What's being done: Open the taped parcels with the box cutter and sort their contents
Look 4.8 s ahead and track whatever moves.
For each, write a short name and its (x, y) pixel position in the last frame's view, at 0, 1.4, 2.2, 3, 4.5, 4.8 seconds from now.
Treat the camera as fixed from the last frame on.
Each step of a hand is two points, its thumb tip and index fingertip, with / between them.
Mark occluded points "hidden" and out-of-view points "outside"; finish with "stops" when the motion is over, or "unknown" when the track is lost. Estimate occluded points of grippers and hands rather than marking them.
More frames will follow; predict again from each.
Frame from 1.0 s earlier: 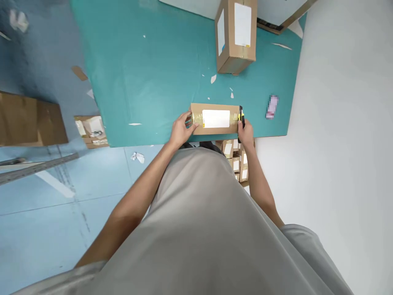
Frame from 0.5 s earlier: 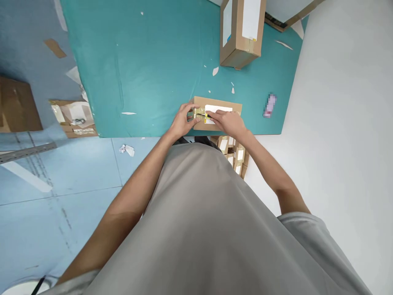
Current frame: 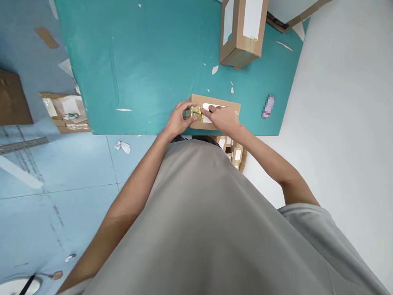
small taped cardboard parcel: (214, 113) (213, 116) (200, 108) (226, 108) stops
yellow and black box cutter: (207, 113) (243, 122) (232, 118) (253, 110) (214, 132) (252, 118)
left hand: (197, 118)/(196, 106) (201, 103)/(191, 107) (169, 95)/(163, 102) (214, 97)/(211, 95) (215, 98)/(209, 95) (219, 103)/(207, 90)
right hand: (213, 117)/(202, 109) (252, 128)/(240, 121) (226, 111)/(228, 119) (246, 110)/(247, 111) (219, 137)/(216, 127) (249, 119)/(248, 113)

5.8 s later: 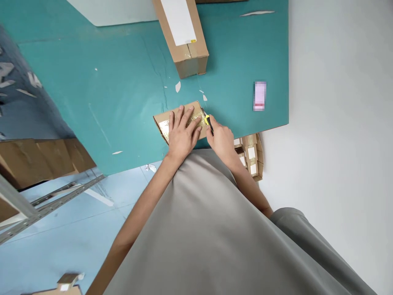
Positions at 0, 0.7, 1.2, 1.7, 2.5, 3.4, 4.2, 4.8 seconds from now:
small taped cardboard parcel: (181, 123) (184, 126) (184, 126) (168, 136) (165, 136) (165, 138) (159, 138) (159, 138)
yellow and black box cutter: (208, 122) (210, 130) (235, 122) (232, 118) stops
crumpled white paper: hidden hidden hidden hidden (152, 142) (152, 142) (175, 126) (180, 116)
left hand: (203, 128)/(203, 116) (205, 130)/(203, 122) (188, 132)/(181, 117) (144, 147)/(131, 135) (151, 143)/(146, 139) (166, 157)/(158, 141) (174, 138)/(165, 123) (177, 126)/(170, 113)
right hand: (209, 127)/(209, 115) (215, 141)/(213, 131) (229, 127)/(233, 114) (214, 117)/(213, 116) (198, 132)/(196, 117) (198, 121)/(206, 101) (189, 127)/(180, 124) (179, 132)/(170, 121)

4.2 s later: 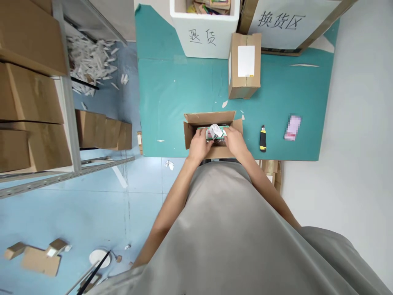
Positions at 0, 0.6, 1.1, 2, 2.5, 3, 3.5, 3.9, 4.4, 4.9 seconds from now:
green and pink product box: (215, 135) (215, 135) (215, 135) (212, 133) (208, 127) (221, 114) (219, 119) (216, 123) (214, 125) (229, 122)
crumpled white paper: (214, 132) (202, 130) outside (130, 111) stops
left hand: (211, 141)/(209, 128) (218, 132)/(215, 120) (98, 134)/(49, 116) (207, 141)/(208, 127) (206, 136)/(190, 116) (212, 137)/(209, 124) (208, 143)/(206, 131) (209, 153)/(203, 137) (204, 147)/(199, 143) (213, 141)/(203, 126)
right hand: (226, 136)/(219, 131) (218, 137)/(213, 127) (119, 151)/(103, 125) (223, 135)/(218, 126) (228, 137)/(222, 120) (218, 130)/(228, 120) (215, 138)/(226, 131) (206, 142)/(222, 127) (208, 143)/(223, 132) (246, 136)/(270, 114)

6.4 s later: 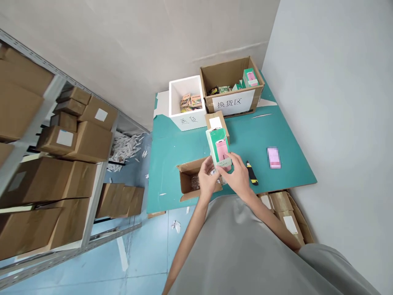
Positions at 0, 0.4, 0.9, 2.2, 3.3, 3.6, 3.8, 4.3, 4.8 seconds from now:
green and pink product box: (219, 150) (222, 150) (219, 153) (219, 154) (190, 157) (183, 164) (180, 167) (167, 172) (170, 169)
left hand: (225, 167)/(213, 156) (218, 171)/(217, 164) (224, 174)/(212, 165) (218, 176)/(214, 172) (190, 182)/(183, 170) (175, 185)/(181, 179) (174, 189)/(176, 181) (158, 192)/(168, 188) (163, 191)/(166, 182)
right hand: (219, 165)/(223, 154) (228, 157)/(230, 152) (219, 164)/(228, 148) (223, 158)/(228, 151) (185, 164)/(201, 146) (184, 167)/(196, 156) (176, 170)/(193, 158) (163, 173)/(183, 155) (165, 169)/(182, 153)

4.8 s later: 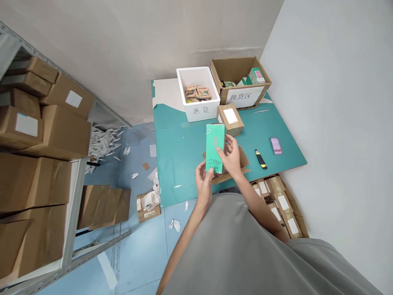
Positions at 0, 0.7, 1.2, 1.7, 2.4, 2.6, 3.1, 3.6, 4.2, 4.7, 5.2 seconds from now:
green and pink product box: (215, 148) (213, 147) (209, 152) (207, 163) (235, 140) (239, 142) (249, 140) (254, 135) (244, 127) (244, 97) (246, 77)
left hand: (214, 168)/(206, 163) (217, 166)/(202, 161) (193, 142)/(201, 147) (203, 146)/(203, 152) (231, 147)/(226, 145) (252, 129)/(246, 130) (261, 124)/(252, 129) (266, 138)/(254, 136) (256, 126)/(246, 127) (257, 97)/(246, 97) (270, 80)/(263, 79)
right hand: (215, 147)/(223, 134) (218, 137)/(222, 126) (211, 163)/(209, 152) (213, 173)/(207, 170) (253, 125)/(244, 131) (249, 130)/(242, 141) (260, 132)/(257, 136) (264, 122)/(257, 113) (255, 133)/(249, 127) (257, 101)/(251, 99) (263, 91)/(259, 94)

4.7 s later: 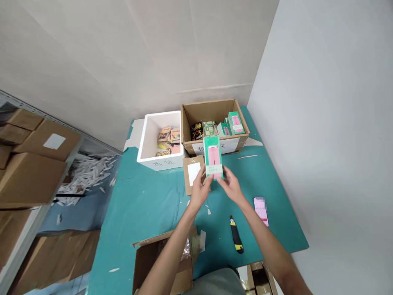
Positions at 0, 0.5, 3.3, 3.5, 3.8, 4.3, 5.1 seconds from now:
green and pink product box: (213, 157) (223, 126) stops
clear plastic packing wrap: (183, 249) (183, 249) (182, 229) (184, 229) (182, 232) (120, 268) (76, 274)
left hand: (214, 173)/(210, 163) (228, 156)/(224, 149) (183, 227)/(178, 217) (181, 235)/(179, 230) (179, 240)/(178, 230) (107, 287)/(107, 267) (62, 292)/(56, 282)
right hand: (217, 177)/(217, 164) (238, 151)/(236, 149) unknown

